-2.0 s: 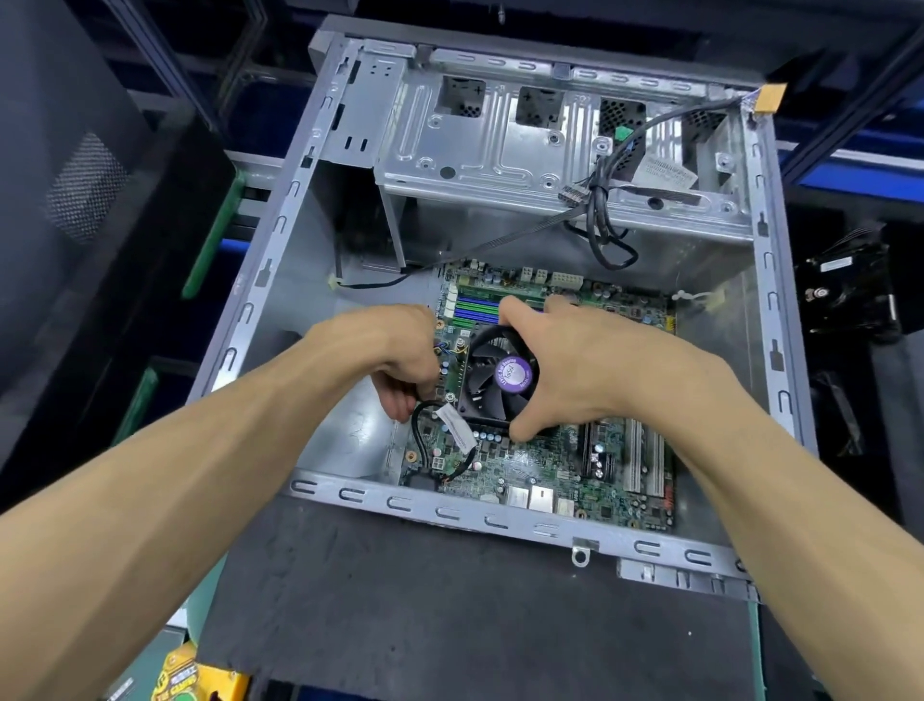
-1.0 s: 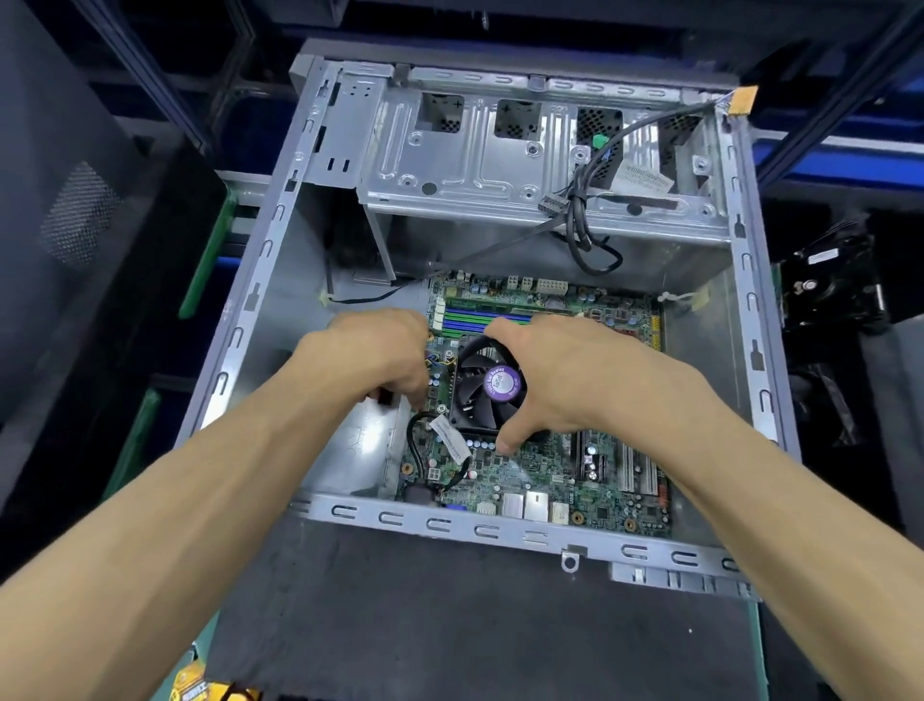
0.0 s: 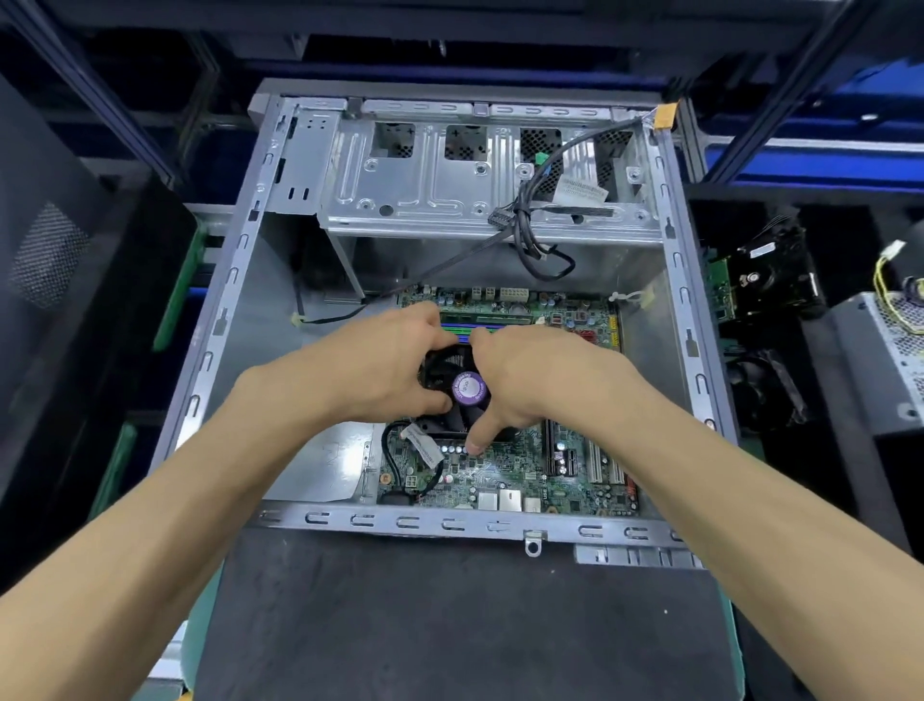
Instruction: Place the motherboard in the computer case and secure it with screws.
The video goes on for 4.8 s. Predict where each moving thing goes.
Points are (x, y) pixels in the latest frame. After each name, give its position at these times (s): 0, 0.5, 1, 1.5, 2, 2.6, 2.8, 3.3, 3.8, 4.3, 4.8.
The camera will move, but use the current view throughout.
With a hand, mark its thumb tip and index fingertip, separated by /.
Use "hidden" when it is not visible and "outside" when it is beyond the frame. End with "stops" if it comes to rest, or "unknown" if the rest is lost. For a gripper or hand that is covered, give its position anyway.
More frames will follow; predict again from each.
green motherboard with CPU fan: (502, 400) (505, 397) (503, 393) (527, 393) stops
left hand: (450, 398)/(454, 350) (465, 430)/(463, 346) (471, 425)/(452, 314) (660, 319)/(695, 312) outside outside outside outside outside outside unknown
right hand: (463, 447)/(489, 353) (465, 452)/(482, 345) (456, 442)/(492, 352) (763, 365)/(764, 296) outside outside outside outside unknown

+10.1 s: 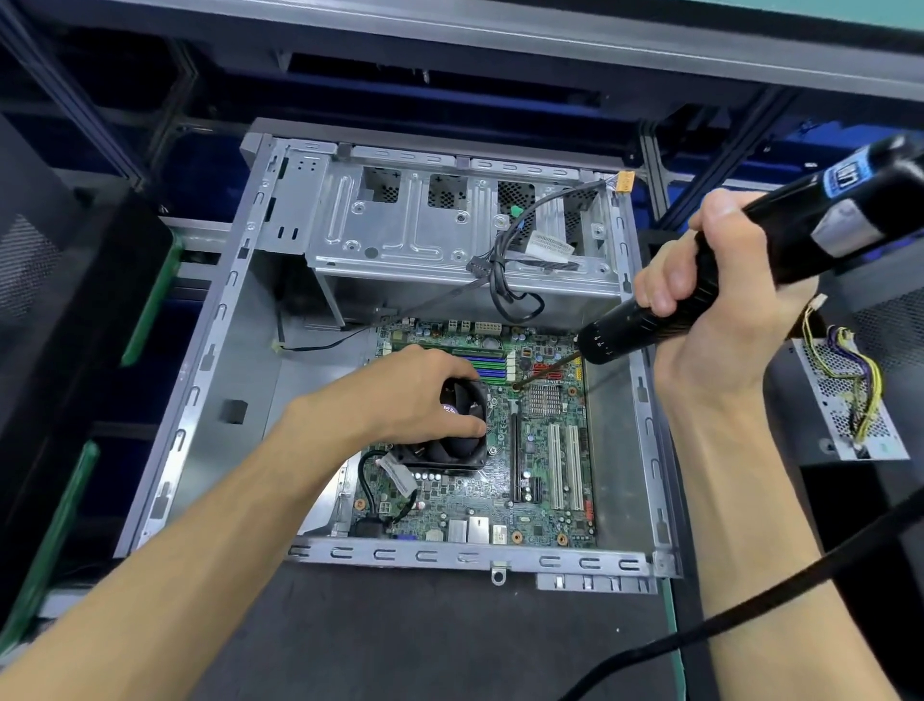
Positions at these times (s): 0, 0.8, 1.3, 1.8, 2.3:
black corded electric screwdriver: (751, 253) (690, 227) (686, 230) hidden hidden
right hand: (698, 201)/(695, 233) (610, 189)/(628, 230) (603, 191)/(603, 210) unknown

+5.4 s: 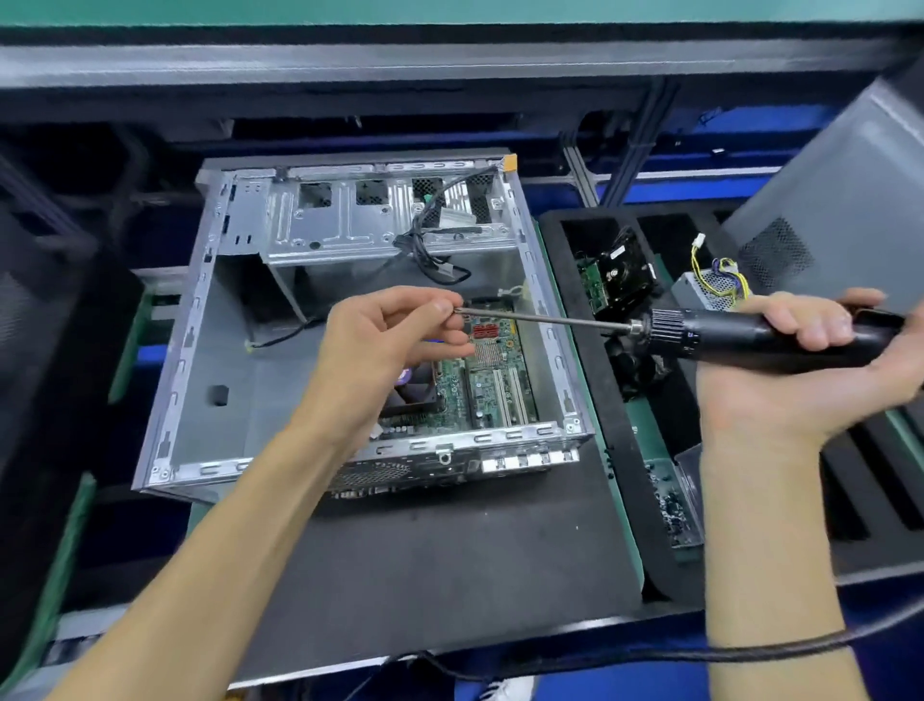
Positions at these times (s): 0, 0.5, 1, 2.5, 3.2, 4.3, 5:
black corded electric screwdriver: hidden hidden hidden (340, 157) (319, 166) (308, 164) (353, 152)

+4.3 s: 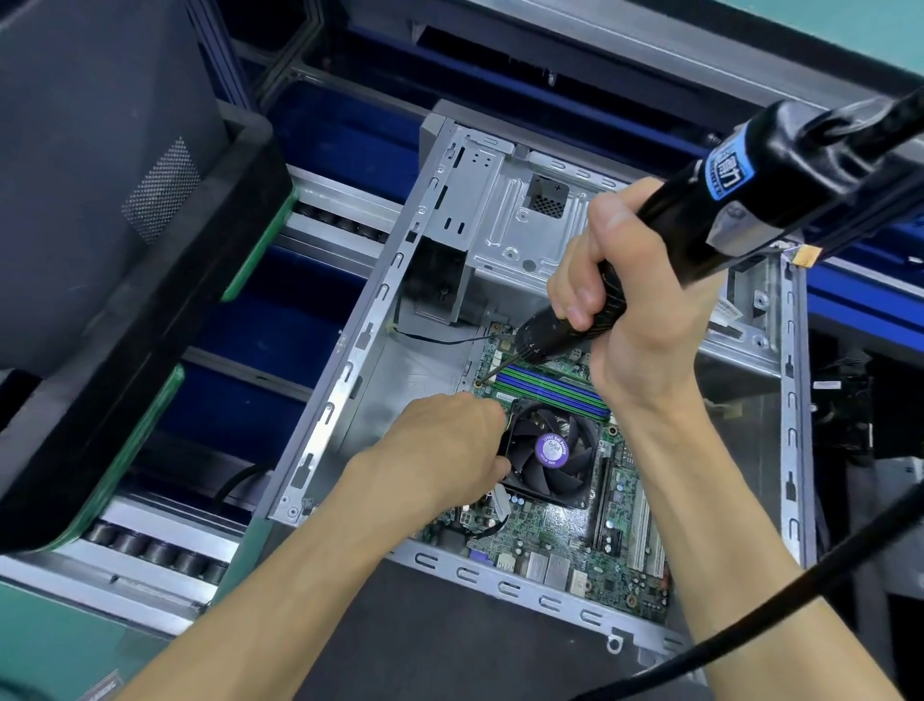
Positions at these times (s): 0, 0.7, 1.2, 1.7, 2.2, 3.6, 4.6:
black corded electric screwdriver: (686, 236) (812, 277) hidden hidden hidden hidden hidden
right hand: (582, 202)/(596, 251) (733, 207)/(717, 237) unknown

